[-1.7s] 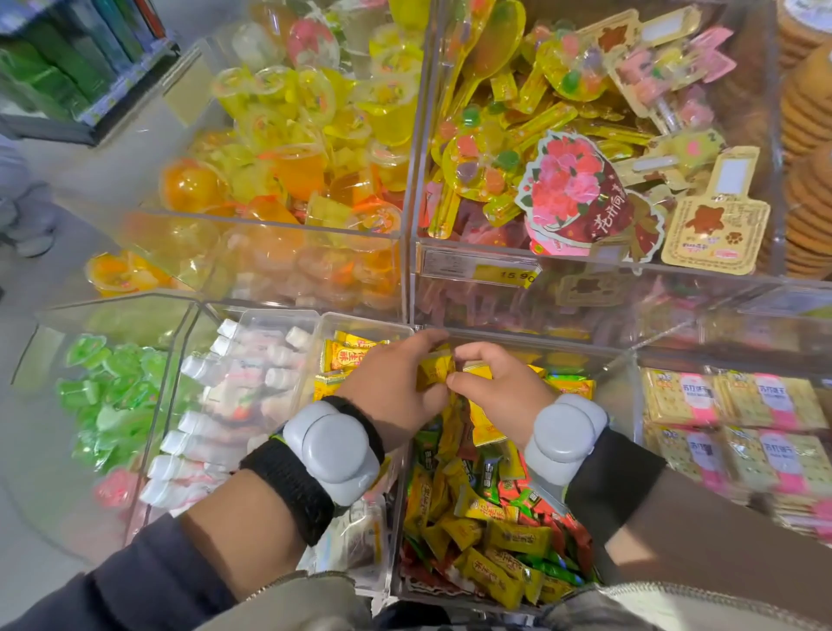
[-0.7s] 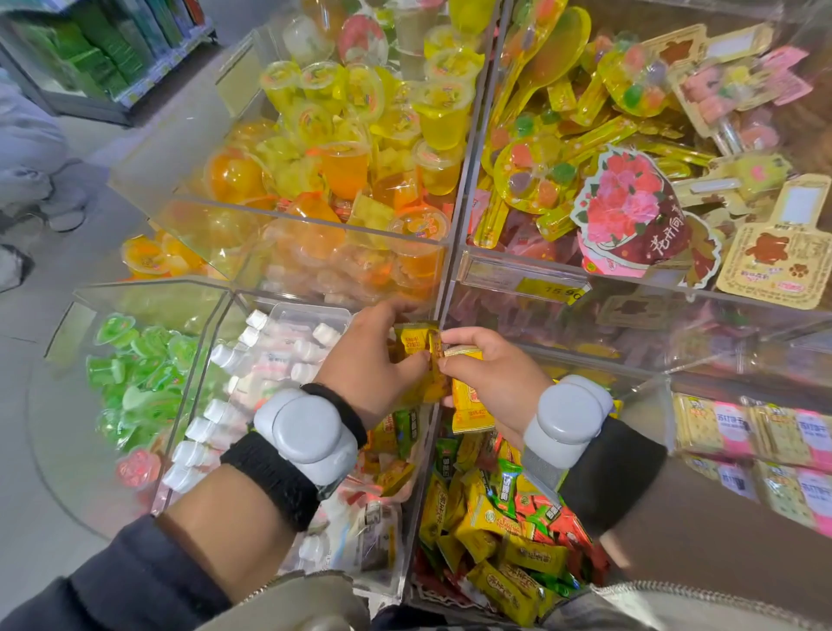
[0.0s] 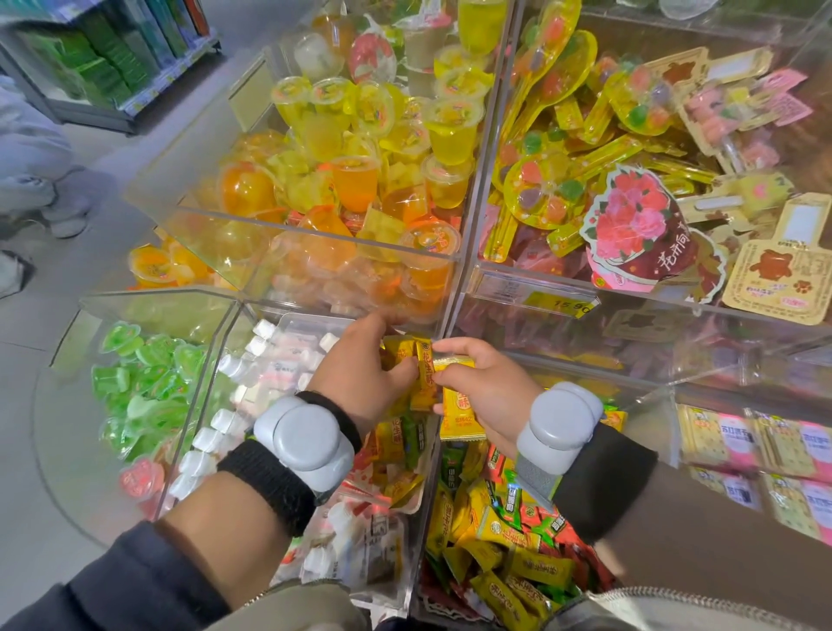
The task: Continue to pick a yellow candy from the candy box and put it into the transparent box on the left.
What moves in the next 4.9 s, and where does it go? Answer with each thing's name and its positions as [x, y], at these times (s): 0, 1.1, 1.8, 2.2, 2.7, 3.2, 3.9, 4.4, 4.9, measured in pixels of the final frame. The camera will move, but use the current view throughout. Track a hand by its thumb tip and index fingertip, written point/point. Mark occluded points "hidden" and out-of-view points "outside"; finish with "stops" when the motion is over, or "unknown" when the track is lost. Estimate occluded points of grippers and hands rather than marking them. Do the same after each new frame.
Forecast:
yellow wrapped candy: [416, 364] [412, 381] hidden hidden hidden hidden hidden hidden hidden
yellow wrapped candy: [458, 401] [442, 398] [436, 385] [441, 380] [440, 381] [432, 386] [428, 391] [437, 385] [437, 385]
left hand: [415, 353]/[407, 314] [416, 396]/[416, 335] [438, 401]/[437, 322] [436, 393]/[433, 332] [425, 408]/[432, 331] [422, 476]/[438, 338] [427, 421]/[441, 344] [437, 407]/[442, 344] [438, 401]/[445, 352]
right hand: [429, 377]/[423, 351] [438, 380]/[425, 340] [436, 378]/[434, 327] [444, 382]/[439, 326] [447, 397]/[439, 362] [451, 389]/[435, 344] [443, 412]/[428, 357] [437, 404]/[431, 358] [441, 405]/[438, 360]

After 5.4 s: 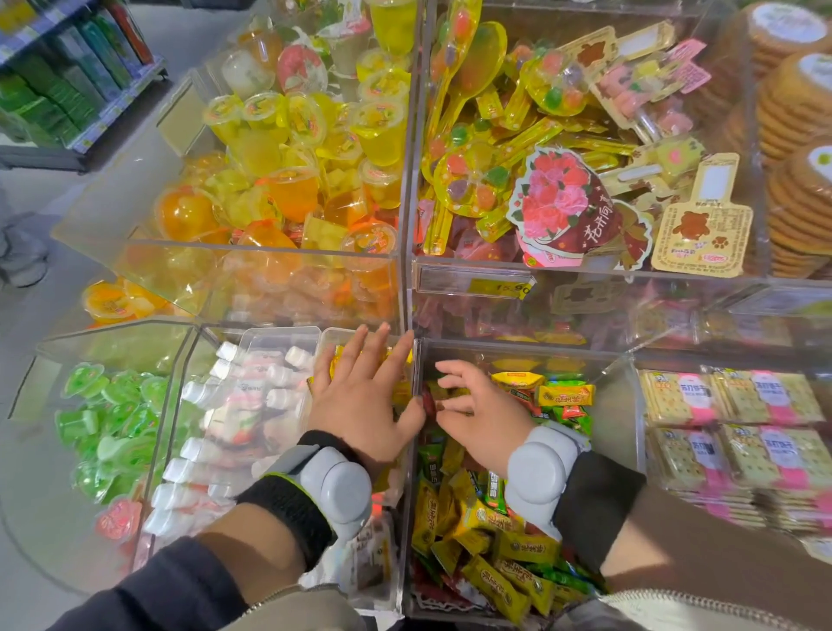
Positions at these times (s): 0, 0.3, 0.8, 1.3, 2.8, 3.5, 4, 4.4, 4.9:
yellow wrapped candy: hidden hidden hidden hidden hidden [443, 363] [378, 356] [331, 351] hidden
yellow wrapped candy: hidden hidden [535, 546] [535, 546] [552, 525] [482, 374] [395, 347] [345, 343] [352, 336]
left hand: [417, 395]/[408, 325] [465, 404]/[464, 340] [513, 434]/[522, 374] [528, 500]/[526, 456] [522, 520]/[519, 502] [459, 364]/[451, 346] [378, 344]/[369, 323] [333, 349]/[328, 334] [364, 363]/[355, 331]
right hand: [436, 407]/[431, 359] [471, 414]/[468, 365] [532, 431]/[530, 387] [556, 489]/[547, 454] [566, 525]/[556, 523] [479, 378]/[468, 366] [417, 354]/[411, 341] [382, 362]/[375, 330] [394, 373]/[373, 335]

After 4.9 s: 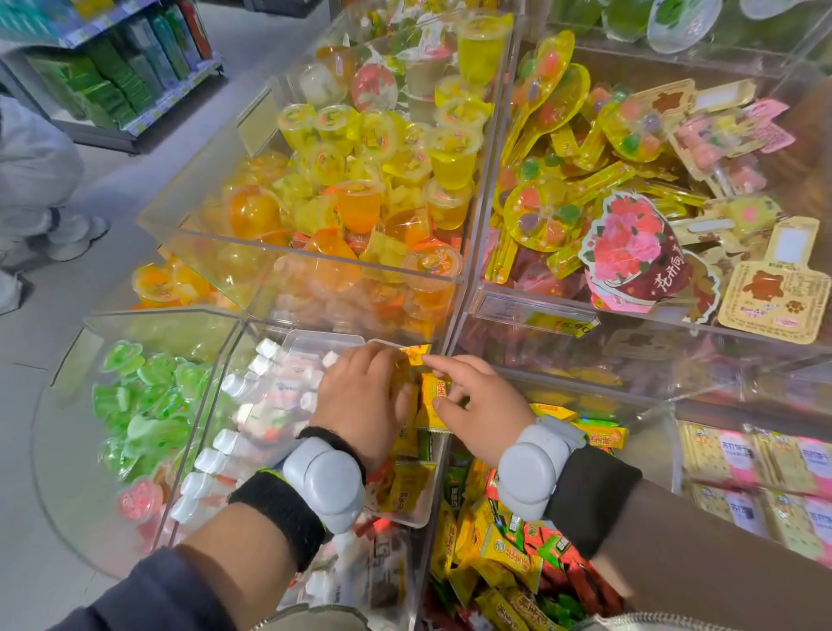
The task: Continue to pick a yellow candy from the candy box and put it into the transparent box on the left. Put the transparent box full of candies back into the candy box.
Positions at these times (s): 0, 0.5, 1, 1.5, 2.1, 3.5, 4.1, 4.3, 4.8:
small transparent plastic box: [395, 433] [395, 433] [395, 433] [395, 433] [386, 438] [543, 465] [576, 492] [574, 491] [576, 498]
transparent plastic lid: [302, 403] [302, 403] [302, 403] [302, 403] [293, 410] [441, 428] [524, 468] [537, 463] [582, 483]
left hand: [407, 380]/[399, 346] [438, 411]/[419, 348] [432, 415]/[426, 357] [427, 413]/[425, 355] [312, 380]/[283, 327] [393, 408]/[413, 350] [504, 432]/[511, 391] [543, 430]/[540, 406] [629, 484]/[592, 407]
right hand: [435, 393]/[418, 352] [454, 415]/[431, 396] [460, 447]/[427, 402] [457, 458]/[425, 406] [415, 475]/[430, 478] [585, 500]/[596, 515] [608, 526]/[623, 544] [604, 532]/[608, 531] [598, 555]/[611, 509]

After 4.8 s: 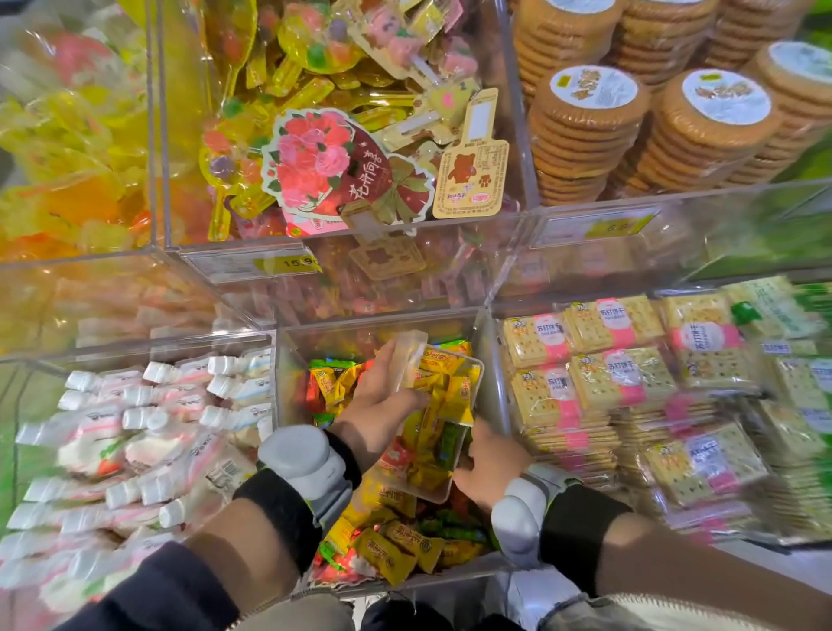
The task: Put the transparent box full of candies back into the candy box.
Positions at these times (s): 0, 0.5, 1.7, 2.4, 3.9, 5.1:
transparent plastic lid: [398, 406] [419, 410] [411, 407] [410, 405] [416, 416] [418, 423]
left hand: [432, 393]/[401, 332] [469, 431]/[422, 346] [452, 422]/[414, 343] [453, 426]/[416, 337] [430, 452]/[448, 381] [434, 489]/[447, 387]
right hand: [453, 463]/[469, 418] [456, 480]/[457, 433] [450, 459]/[449, 427] [439, 432]/[451, 415] [434, 453]/[424, 471] [464, 465]/[460, 455]

